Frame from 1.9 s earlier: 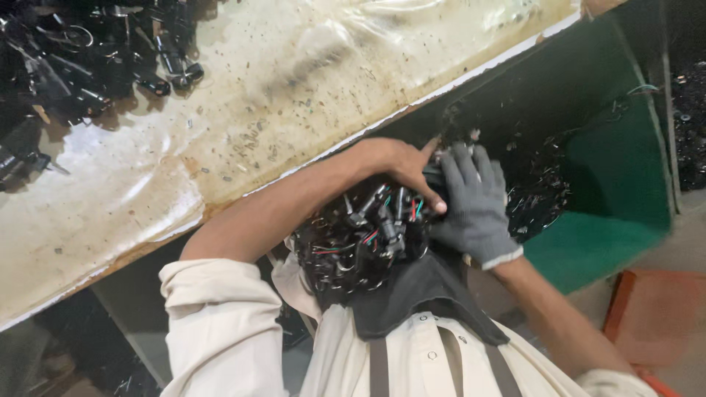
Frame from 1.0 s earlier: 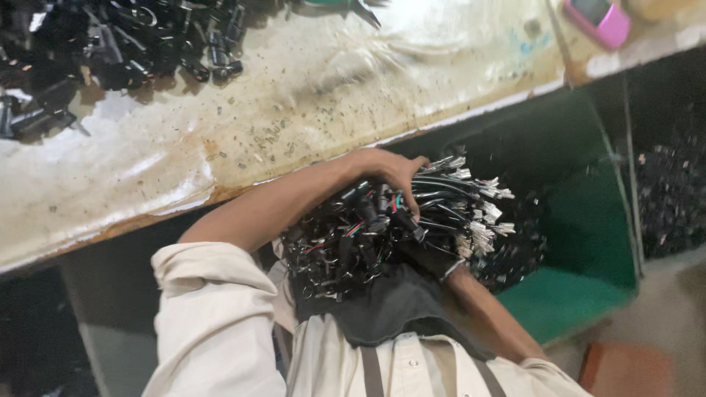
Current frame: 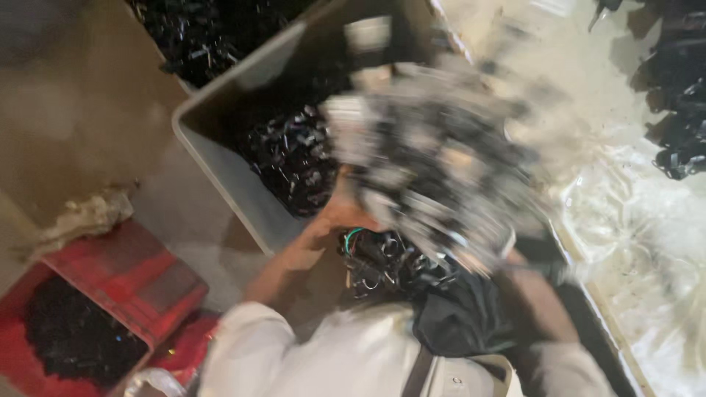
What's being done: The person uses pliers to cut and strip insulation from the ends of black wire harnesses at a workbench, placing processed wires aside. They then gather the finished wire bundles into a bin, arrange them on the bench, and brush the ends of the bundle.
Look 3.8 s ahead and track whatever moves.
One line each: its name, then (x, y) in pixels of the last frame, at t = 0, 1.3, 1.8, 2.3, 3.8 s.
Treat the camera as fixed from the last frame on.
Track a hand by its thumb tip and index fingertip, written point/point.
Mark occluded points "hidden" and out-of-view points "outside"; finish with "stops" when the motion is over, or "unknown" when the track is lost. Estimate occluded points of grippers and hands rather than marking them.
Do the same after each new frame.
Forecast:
large bundle of wired switches with white connectors: (430, 176) hidden hidden hidden (360, 91)
left hand: (385, 206)/(384, 140) (554, 231)/(571, 239) (665, 336)/(693, 355) outside (577, 252)/(571, 247)

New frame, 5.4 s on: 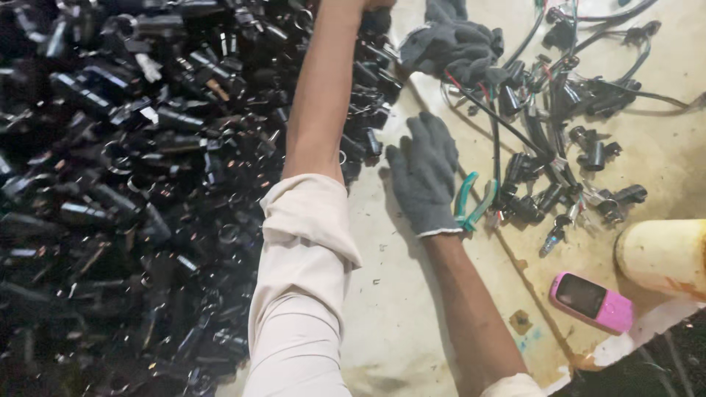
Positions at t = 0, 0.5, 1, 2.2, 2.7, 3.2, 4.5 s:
pile of black key switch barrels: hidden (89, 299) (100, 360) outside outside outside outside
right hand: (391, 151)/(413, 117) (364, 199)/(395, 150) (281, 303)/(302, 253) (113, 324)/(101, 277) unknown

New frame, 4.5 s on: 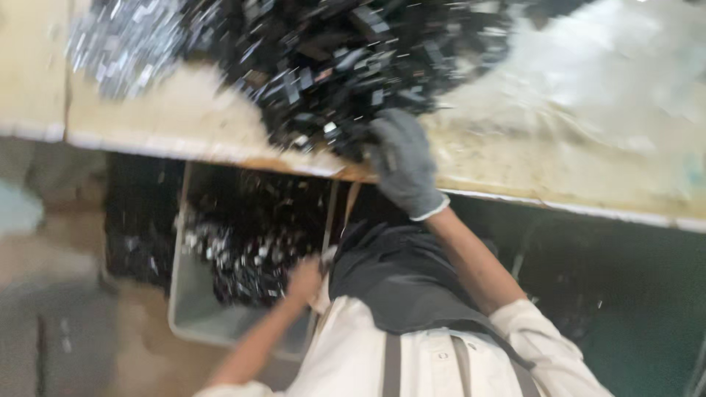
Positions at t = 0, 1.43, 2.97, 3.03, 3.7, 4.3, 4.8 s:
pile of black key switch barrels: (347, 55) outside (401, 40) (389, 39) outside (369, 28) (415, 91)
left hand: (325, 258)/(320, 245) outside (540, 166)/(565, 113) (537, 159)/(553, 110) outside (326, 37)/(315, 2) (233, 183)/(227, 182)
right hand: (374, 149)/(378, 124) outside outside outside unknown

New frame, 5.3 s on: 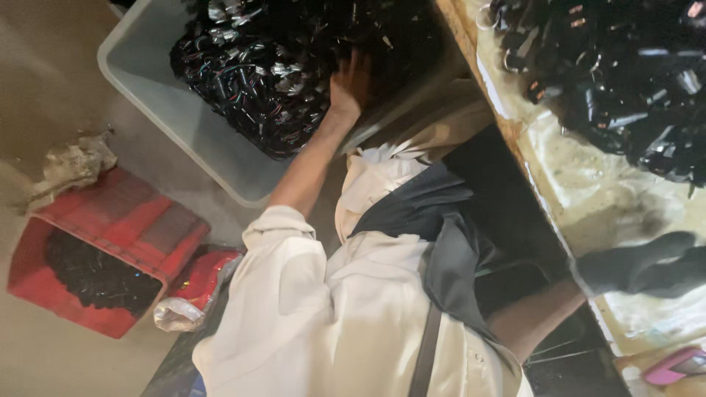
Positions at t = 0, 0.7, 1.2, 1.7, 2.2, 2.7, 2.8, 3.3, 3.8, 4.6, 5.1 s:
pile of black key switch barrels: (612, 72) (612, 72) (612, 72) (612, 72) outside outside outside outside outside stops
green plastic bin: (551, 357) (551, 357) (551, 357) (551, 357) (551, 357) (551, 357) (551, 357) hidden hidden (466, 345) (461, 325)
left hand: (380, 66)/(377, 32) (372, 54)/(381, 65) (686, 128)/outside (477, 216)/(505, 215) (613, 236)/(682, 212) (688, 134)/outside outside outside outside (506, 295)/(540, 295) (520, 252)/(545, 253)
right hand: (679, 207)/(699, 207) (635, 236)/(644, 235) (629, 233)/(640, 231) (629, 231)/(655, 232) outside outside outside unknown

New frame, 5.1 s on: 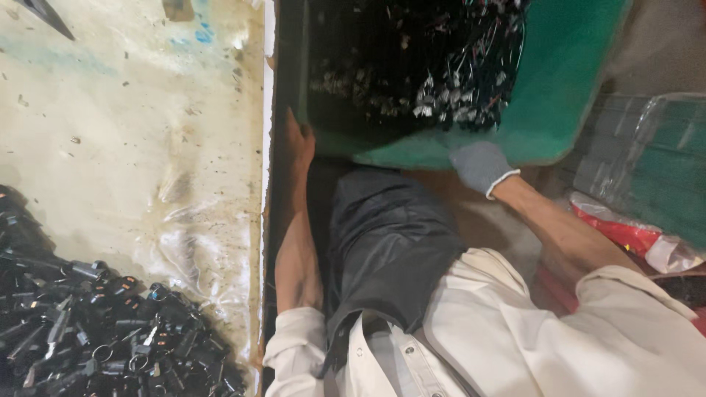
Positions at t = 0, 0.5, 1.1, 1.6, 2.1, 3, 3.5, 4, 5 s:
green plastic bin: (441, 72) (438, 83) (432, 70) (435, 75) (425, 78) stops
single black wire harness: hidden hidden hidden hidden (316, 187) (345, 138) (319, 204) (319, 198) (311, 185)
small bunch of black wire harnesses: hidden hidden hidden (444, 55) (430, 100) (411, 140) (402, 75) (394, 12) (431, 61)
left hand: (307, 114)/(283, 89) (291, 127)/(269, 119) (289, 119)/(278, 128) (288, 129)/(285, 136) (295, 141)/(308, 140) (344, 138)/(355, 135) (316, 176)/(324, 179) (312, 163)/(325, 169) (308, 163)/(324, 165)
right hand: (459, 165)/(460, 164) (410, 74)/(413, 56) outside (431, 28)/(435, 30) (400, 82)/(398, 87) (384, 156)/(362, 132) unknown

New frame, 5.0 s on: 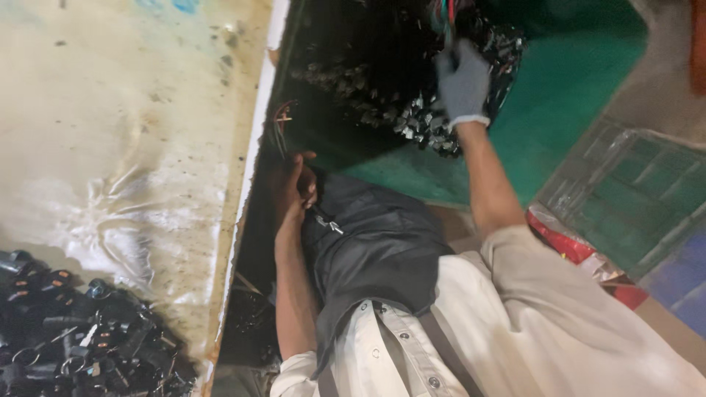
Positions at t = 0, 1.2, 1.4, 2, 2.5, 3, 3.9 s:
single black wire harness: (296, 174) (292, 178) (292, 176) (349, 129) (386, 92) (329, 133) (337, 134)
small bunch of black wire harnesses: (452, 55) (429, 58) (425, 58) (387, 122) (502, 89) (475, 72) (502, 76)
left hand: (297, 150)/(314, 153) (296, 151)/(313, 150) (295, 149)/(313, 149) (361, 109)/(369, 107) (412, 65)/(404, 70) (345, 108)/(356, 133) (347, 107)/(358, 125)

